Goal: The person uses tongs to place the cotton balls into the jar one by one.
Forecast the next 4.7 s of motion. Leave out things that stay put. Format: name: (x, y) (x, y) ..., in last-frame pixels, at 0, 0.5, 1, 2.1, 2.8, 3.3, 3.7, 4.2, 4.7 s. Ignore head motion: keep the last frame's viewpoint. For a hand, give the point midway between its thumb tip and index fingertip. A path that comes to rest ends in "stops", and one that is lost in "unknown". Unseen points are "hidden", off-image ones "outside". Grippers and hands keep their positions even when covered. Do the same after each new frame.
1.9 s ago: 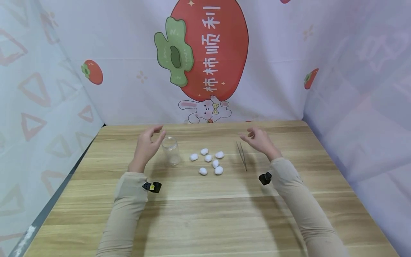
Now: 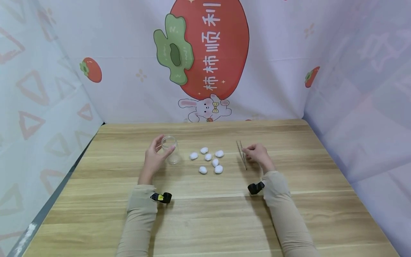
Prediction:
left hand: (168, 141) (170, 144) (172, 146) (171, 147) (173, 150) stops
right hand: (244, 150) (245, 152) (244, 154) (242, 156) (243, 155) (237, 156) (235, 160) stops

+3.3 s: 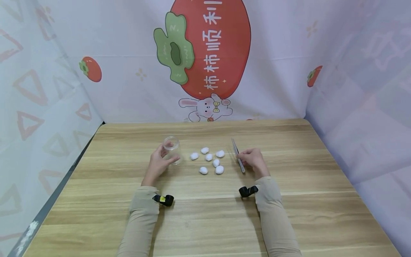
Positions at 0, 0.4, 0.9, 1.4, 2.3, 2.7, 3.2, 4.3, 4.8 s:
right hand: (238, 157) (236, 161) (236, 162) (238, 162) (239, 166) (238, 166) (235, 166) stops

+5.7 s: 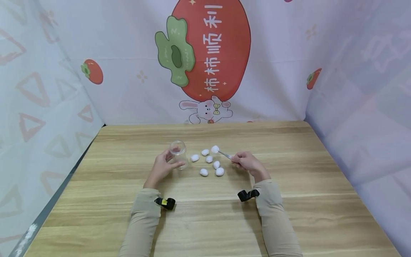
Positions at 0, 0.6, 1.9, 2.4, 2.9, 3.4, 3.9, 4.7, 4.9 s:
metal tweezers: (231, 158) (227, 155) (217, 152) (213, 151) (208, 150) (203, 149) (200, 149) (197, 151) (197, 151)
white cotton ball: (215, 149) (210, 147) (199, 144) (195, 144) (190, 143) (185, 143) (182, 143) (178, 145) (178, 145)
right hand: (232, 162) (229, 159) (220, 156) (215, 155) (211, 155) (207, 154) (203, 154) (200, 156) (200, 155)

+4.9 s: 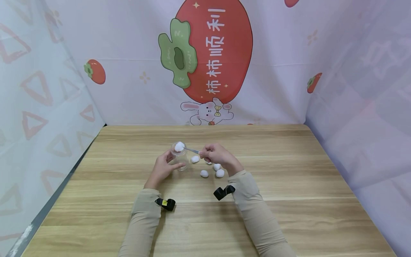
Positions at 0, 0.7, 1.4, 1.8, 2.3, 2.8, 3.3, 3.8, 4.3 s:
metal tweezers: (198, 152) (198, 152) (199, 154) (201, 153) (206, 155) (212, 156) (215, 157) (219, 161) (221, 166)
white cotton ball: (179, 146) (181, 148) (183, 162) stops
right hand: (201, 157) (201, 157) (204, 159) (206, 159) (210, 161) (215, 162) (219, 163) (223, 167) (224, 172)

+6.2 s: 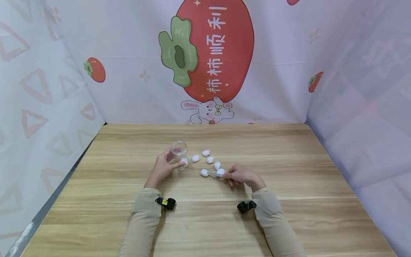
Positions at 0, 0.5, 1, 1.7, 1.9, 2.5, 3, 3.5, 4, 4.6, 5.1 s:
metal tweezers: (220, 176) (219, 177) (219, 178) (220, 174) (220, 173) (220, 170) (220, 166) (217, 160) (214, 155) (209, 152) (205, 151)
white cotton ball: (204, 173) (203, 173) (203, 173) (204, 170) (203, 169) (204, 166) (204, 160) (201, 154) (197, 149) (191, 146) (187, 144)
right hand: (225, 181) (222, 182) (223, 181) (224, 178) (224, 178) (225, 174) (225, 170) (224, 165) (220, 160) (215, 157) (210, 156)

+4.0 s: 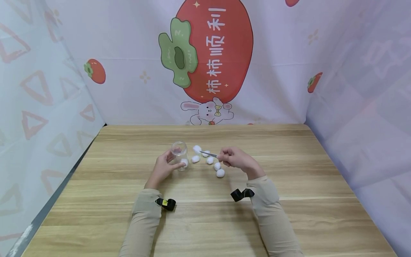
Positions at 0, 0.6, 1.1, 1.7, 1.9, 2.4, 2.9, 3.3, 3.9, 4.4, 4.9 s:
metal tweezers: (214, 155) (209, 152) (204, 151) (199, 151) (199, 151) (198, 151) (198, 152) (198, 152) (200, 152) (204, 153) (206, 156)
white cotton ball: (197, 149) (191, 146) (186, 145) (181, 146) (181, 146) (180, 146) (182, 151) (182, 162) stops
right hand: (220, 160) (215, 157) (210, 156) (205, 156) (205, 157) (203, 157) (203, 156) (202, 156) (205, 157) (209, 159) (211, 161)

